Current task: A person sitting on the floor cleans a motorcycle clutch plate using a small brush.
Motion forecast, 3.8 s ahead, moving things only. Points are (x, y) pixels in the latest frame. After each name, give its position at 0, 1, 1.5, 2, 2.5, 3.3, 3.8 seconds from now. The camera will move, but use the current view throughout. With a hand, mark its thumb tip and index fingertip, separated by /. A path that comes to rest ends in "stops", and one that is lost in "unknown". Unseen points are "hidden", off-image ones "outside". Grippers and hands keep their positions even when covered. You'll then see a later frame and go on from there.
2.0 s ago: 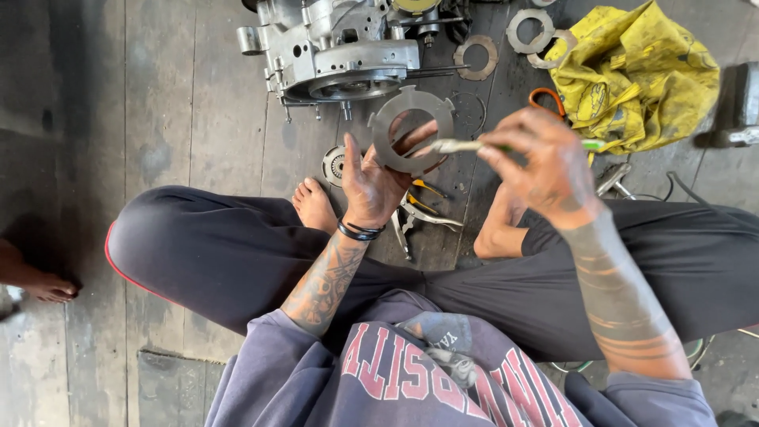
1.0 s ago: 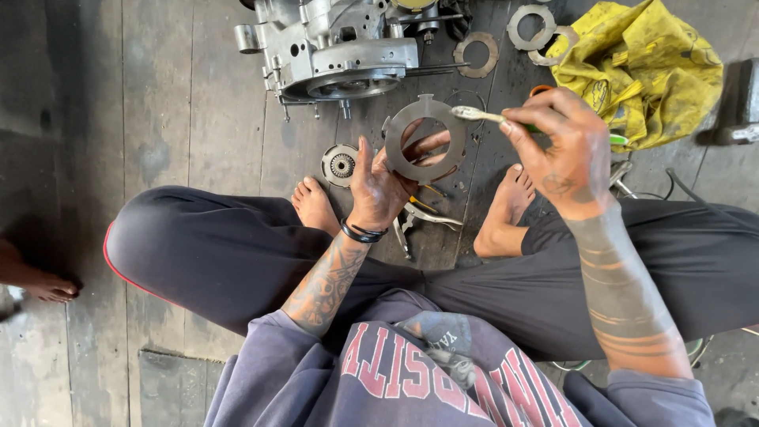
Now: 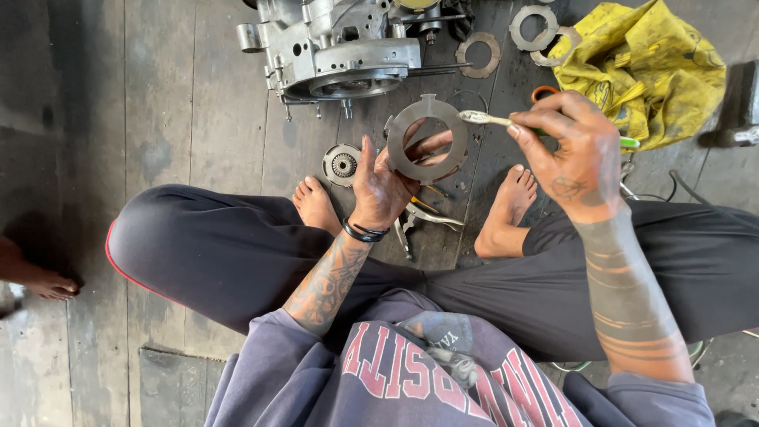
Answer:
gray metal clutch plate with tabs: (427, 139) (426, 141) (430, 141) (433, 147) (437, 148) (442, 152) (445, 155)
green and white toothbrush: (547, 129) (540, 133) (535, 139) (529, 138) (530, 135) (532, 129) (498, 152)
left hand: (360, 139)/(423, 117) (363, 139)/(422, 118) (368, 139)/(426, 119) (373, 143)/(430, 125) (379, 143)/(433, 134) (386, 146)/(438, 138) (384, 145)/(446, 140)
right hand: (508, 125)/(508, 124) (508, 128)/(506, 126) (503, 131)/(501, 130) (497, 131)/(493, 128) (496, 130)/(494, 127) (498, 124)/(497, 121) (473, 148)/(472, 145)

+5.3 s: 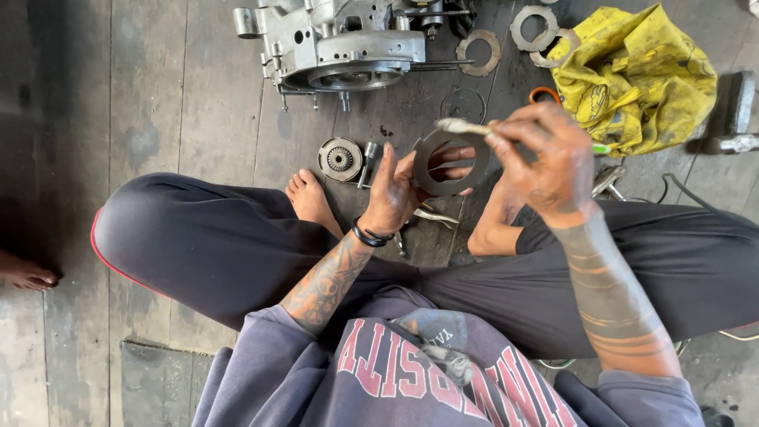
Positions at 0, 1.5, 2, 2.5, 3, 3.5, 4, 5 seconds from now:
gray metal clutch plate with tabs: (451, 160) (437, 144) (434, 141) (438, 141) (435, 142) (442, 151) (442, 151) (428, 140)
green and white toothbrush: (522, 135) (537, 132) (541, 130) (545, 128) (549, 129) (555, 130) (559, 134) (548, 145)
left hand: (383, 145)/(451, 138) (360, 135)/(435, 120) (356, 134)/(428, 116) (364, 133)/(436, 120) (364, 133)/(435, 121) (383, 133)/(445, 129) (377, 132)/(446, 130) (361, 129)/(427, 118)
right hand: (492, 129)/(493, 127) (505, 124)/(505, 122) (507, 123)/(509, 121) (508, 128)/(511, 119) (514, 134)/(515, 124) (521, 139)/(520, 126) (526, 140)/(526, 130) (517, 152)/(514, 142)

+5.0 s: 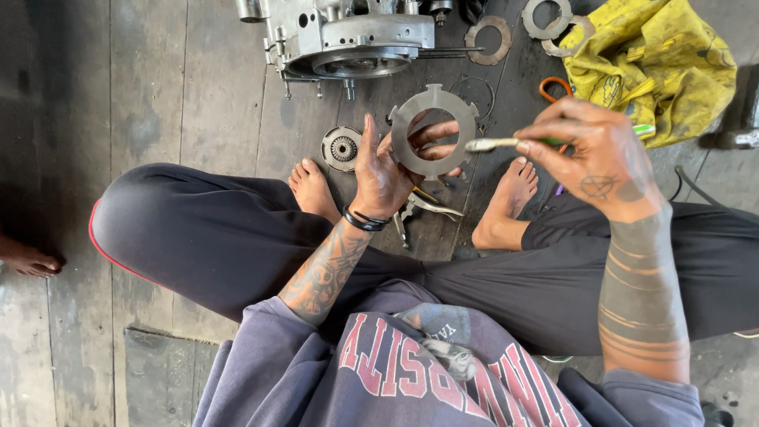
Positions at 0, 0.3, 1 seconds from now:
green and white toothbrush: (557, 140) (560, 134) (528, 145)
right hand: (524, 147)/(521, 137) (522, 147)/(520, 135) (487, 158)/(483, 154)

